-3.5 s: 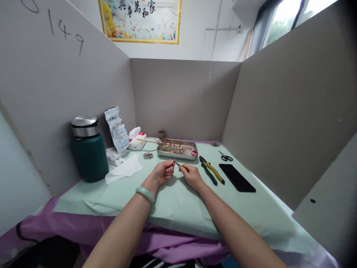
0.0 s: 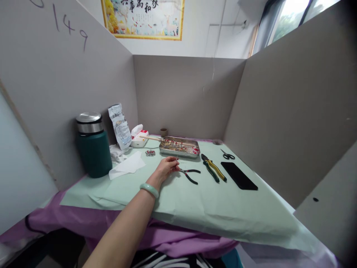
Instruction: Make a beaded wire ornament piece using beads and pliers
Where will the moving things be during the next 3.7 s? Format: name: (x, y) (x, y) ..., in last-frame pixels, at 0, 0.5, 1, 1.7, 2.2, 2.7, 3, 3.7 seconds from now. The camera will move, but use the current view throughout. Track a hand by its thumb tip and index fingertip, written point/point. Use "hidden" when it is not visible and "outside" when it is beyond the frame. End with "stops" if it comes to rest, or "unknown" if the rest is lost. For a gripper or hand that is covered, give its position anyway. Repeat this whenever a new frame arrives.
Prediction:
left hand: (178, 163)/(178, 159) (179, 163)/(177, 160) (179, 162)/(177, 159) (183, 167)/(181, 165) (182, 164)/(180, 164) (185, 163)/(181, 167) (184, 162)/(179, 166) (179, 161)/(180, 163)

